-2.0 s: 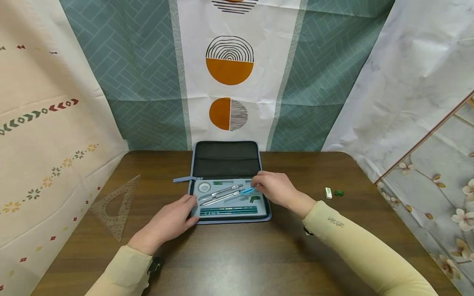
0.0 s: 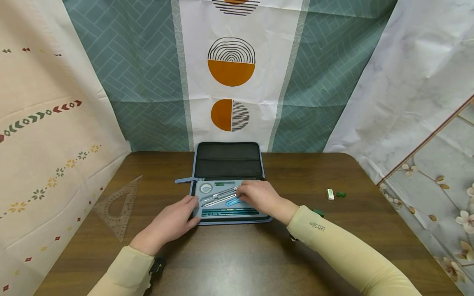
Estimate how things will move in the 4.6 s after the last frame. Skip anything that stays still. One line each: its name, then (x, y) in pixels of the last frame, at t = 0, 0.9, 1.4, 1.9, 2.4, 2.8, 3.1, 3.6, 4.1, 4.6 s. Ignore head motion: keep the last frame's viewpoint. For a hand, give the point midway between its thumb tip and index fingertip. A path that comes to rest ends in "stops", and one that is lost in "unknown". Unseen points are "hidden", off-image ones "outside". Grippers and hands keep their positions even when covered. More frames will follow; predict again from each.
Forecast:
right hand: (236, 199) (237, 200) (237, 200) (247, 196) (273, 190) (294, 190) (306, 190) (320, 194) (326, 193) (324, 193)

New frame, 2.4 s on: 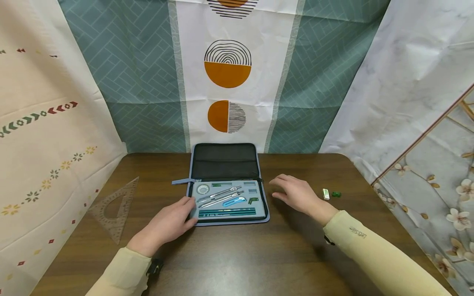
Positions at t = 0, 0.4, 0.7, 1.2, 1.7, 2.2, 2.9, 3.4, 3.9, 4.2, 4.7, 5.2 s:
white eraser: (326, 194) (326, 194) (326, 193) (326, 192) (326, 192) (326, 192) (324, 191) (320, 189) (315, 189) (312, 188) (303, 186) (289, 184)
right hand: (270, 190) (290, 190) (302, 190) (316, 194) (321, 192) (320, 193) (319, 193) (318, 190) (312, 191) (309, 190) (299, 189) (285, 187)

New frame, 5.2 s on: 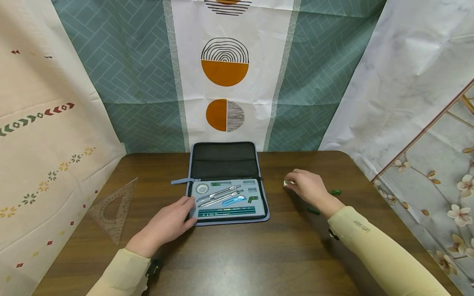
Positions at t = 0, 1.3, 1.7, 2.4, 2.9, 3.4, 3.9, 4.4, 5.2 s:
white eraser: (288, 183) (255, 181) (251, 181) stops
right hand: (284, 185) (253, 182) (247, 183) (246, 183) (246, 184) (246, 185) (247, 186) (257, 187) (288, 186)

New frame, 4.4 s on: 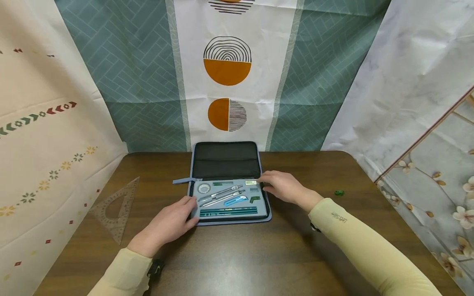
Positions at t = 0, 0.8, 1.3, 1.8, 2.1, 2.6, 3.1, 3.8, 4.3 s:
slim green plastic tube: hidden (317, 210) (317, 210) (317, 210) (315, 208) (315, 208) (315, 208) (310, 204) (297, 198)
right hand: (259, 187) (290, 186) (302, 194) (309, 205) (312, 210) (313, 212) (313, 213) (309, 207) (296, 202)

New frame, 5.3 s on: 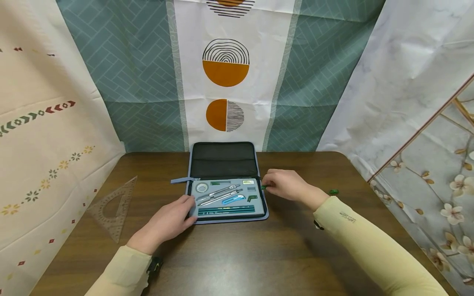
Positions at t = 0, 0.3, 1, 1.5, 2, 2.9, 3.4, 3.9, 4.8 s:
slim green plastic tube: (264, 187) (256, 183) (243, 181) (233, 180) (228, 181) stops
right hand: (263, 189) (255, 186) (243, 181) (231, 180) (226, 181) (224, 183) (223, 184) (223, 184) (231, 181)

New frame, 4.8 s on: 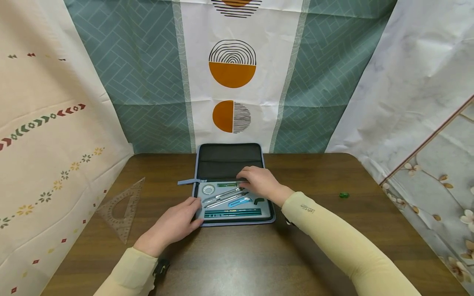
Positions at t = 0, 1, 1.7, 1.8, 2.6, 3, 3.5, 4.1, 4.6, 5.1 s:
green pencil sharpener: (344, 195) hidden hidden hidden (344, 196) (345, 196) (333, 193) (299, 186) (284, 184) (277, 183)
right hand: (237, 183) (296, 185) (326, 195) (329, 196) (340, 200) (344, 200) (331, 197) (298, 187) (281, 186) (274, 187)

